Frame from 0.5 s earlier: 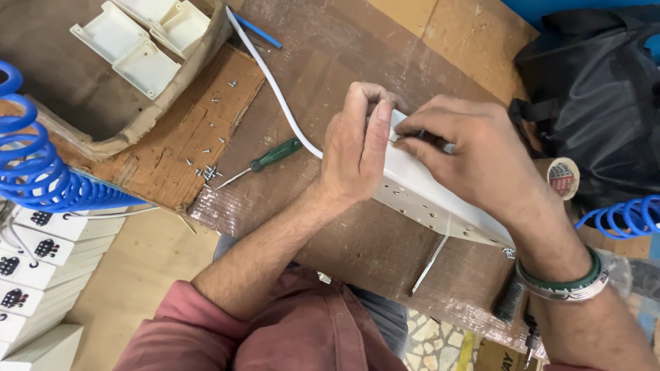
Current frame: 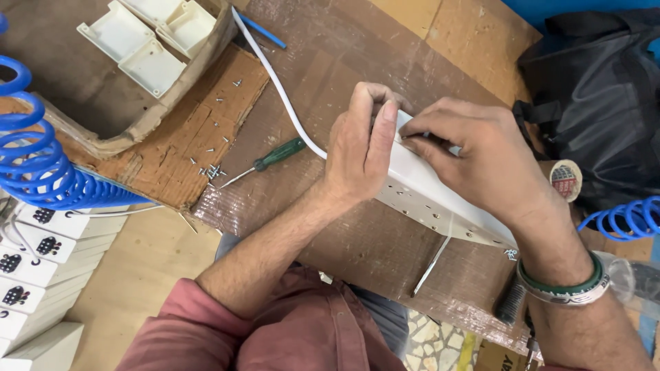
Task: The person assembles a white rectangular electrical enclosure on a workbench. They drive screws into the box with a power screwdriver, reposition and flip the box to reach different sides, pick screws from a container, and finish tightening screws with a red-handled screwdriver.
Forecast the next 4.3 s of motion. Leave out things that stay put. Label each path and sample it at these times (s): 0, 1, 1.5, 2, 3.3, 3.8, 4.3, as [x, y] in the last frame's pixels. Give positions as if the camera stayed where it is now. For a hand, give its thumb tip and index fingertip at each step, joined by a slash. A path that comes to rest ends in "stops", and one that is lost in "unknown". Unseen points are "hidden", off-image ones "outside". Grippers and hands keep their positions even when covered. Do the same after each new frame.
white rectangular electrical enclosure: [441, 191] [431, 193] [456, 200] [465, 208] [454, 192] [453, 194] [458, 193]
red-handled screwdriver: [439, 253] [439, 253] [439, 253] [442, 258] hidden hidden [592, 117]
left hand: [389, 110]/[392, 104] [388, 106]/[397, 102] [385, 121]/[397, 121] [388, 125]/[410, 122] [415, 133]/[434, 126] [416, 135]/[431, 128] [418, 146]/[436, 132]
right hand: [415, 149]/[407, 132] [418, 144]/[410, 129] [534, 168]/[549, 164] [443, 255]/[450, 249] unknown

